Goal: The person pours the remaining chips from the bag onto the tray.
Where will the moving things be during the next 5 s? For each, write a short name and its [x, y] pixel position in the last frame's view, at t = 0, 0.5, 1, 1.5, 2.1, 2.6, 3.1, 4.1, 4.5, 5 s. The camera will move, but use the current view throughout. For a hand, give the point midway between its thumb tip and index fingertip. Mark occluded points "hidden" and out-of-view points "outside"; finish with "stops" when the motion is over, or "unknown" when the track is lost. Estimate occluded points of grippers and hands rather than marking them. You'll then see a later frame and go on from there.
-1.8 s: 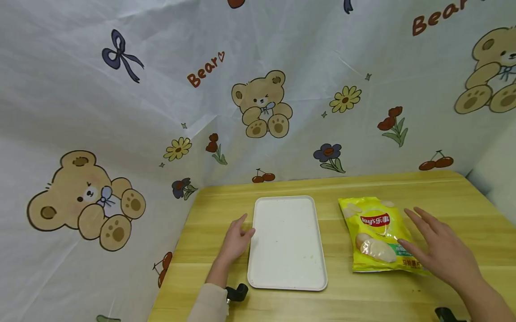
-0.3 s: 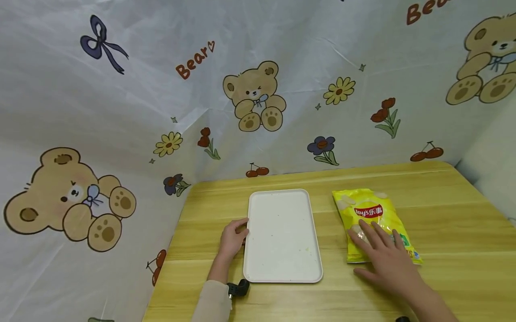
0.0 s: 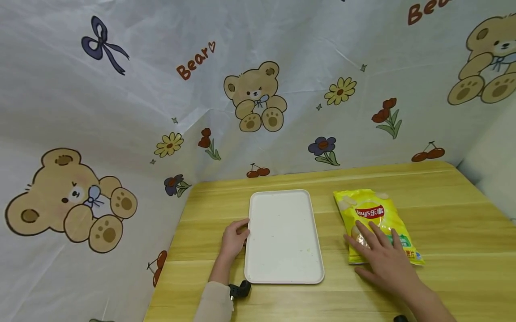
right hand: [353, 254] [358, 259] [370, 261] [373, 259] [375, 256] [370, 251] [372, 252] [374, 249] [379, 247] [376, 258]

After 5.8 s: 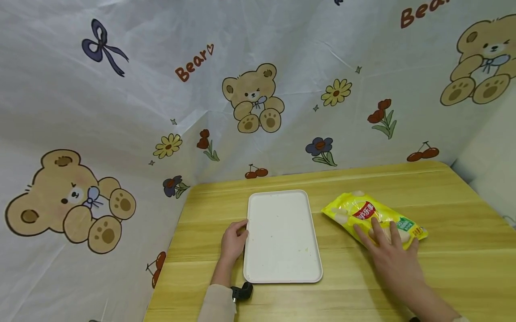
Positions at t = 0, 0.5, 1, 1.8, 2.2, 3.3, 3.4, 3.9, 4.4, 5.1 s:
yellow Lay's chip bag: [373, 219] [374, 217] [375, 214] [366, 217] [366, 215] [366, 196] [365, 196] [366, 191] [373, 187] [358, 187]
right hand: [372, 241] [370, 236] [374, 232] [394, 227] [401, 223] [404, 210] [403, 210] [405, 208] [410, 204] [398, 195]

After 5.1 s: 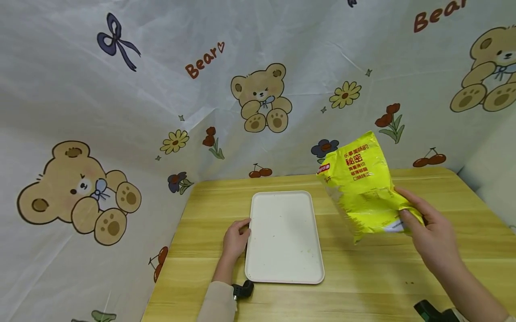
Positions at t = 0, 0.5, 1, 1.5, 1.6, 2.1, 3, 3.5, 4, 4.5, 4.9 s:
yellow Lay's chip bag: [364, 190] [344, 186] [331, 193] [323, 199] [323, 200] [323, 205] stops
right hand: [405, 199] [380, 189] [363, 189] [352, 190] [351, 191] [347, 194] [343, 194] [341, 191] [339, 189] stops

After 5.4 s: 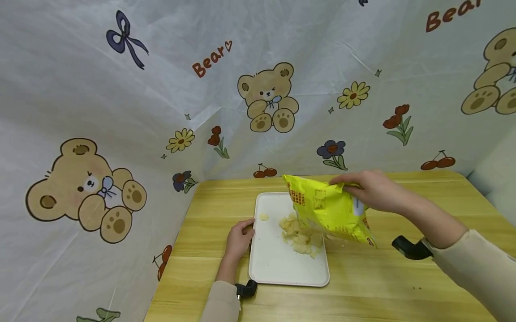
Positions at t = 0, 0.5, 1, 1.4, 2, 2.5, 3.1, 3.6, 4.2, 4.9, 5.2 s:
yellow Lay's chip bag: [327, 207] [322, 205] [317, 204] [310, 204] [312, 205] [314, 203] [313, 204] [311, 205] [310, 199] [311, 205] [311, 204]
right hand: [341, 187] [335, 184] [326, 181] [317, 183] stops

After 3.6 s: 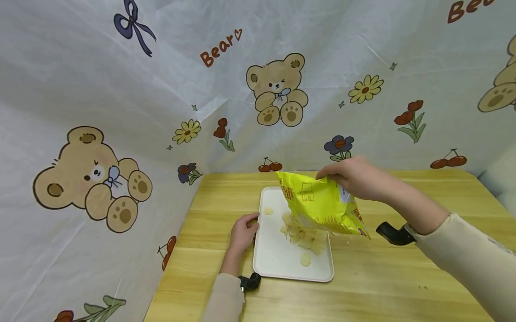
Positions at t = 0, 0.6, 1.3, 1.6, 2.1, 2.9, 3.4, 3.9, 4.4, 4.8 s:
yellow Lay's chip bag: [320, 202] [319, 195] [320, 202] [319, 201] [320, 196] [321, 191] [320, 193] [322, 199] [320, 191] [319, 192]

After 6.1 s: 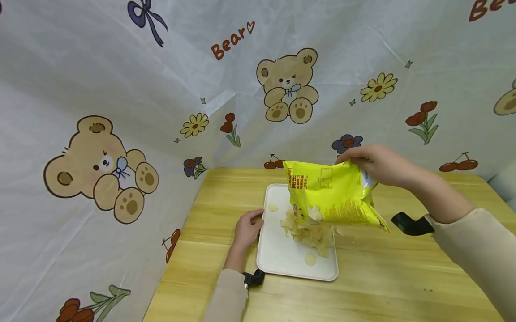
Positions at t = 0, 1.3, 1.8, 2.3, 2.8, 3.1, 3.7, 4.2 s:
yellow Lay's chip bag: [331, 194] [326, 191] [327, 193] [330, 195] [332, 197] [331, 196] [344, 193] [357, 192]
right hand: [348, 163] [340, 168] [343, 170] [346, 171] [347, 173] [349, 174] [365, 175] [381, 177]

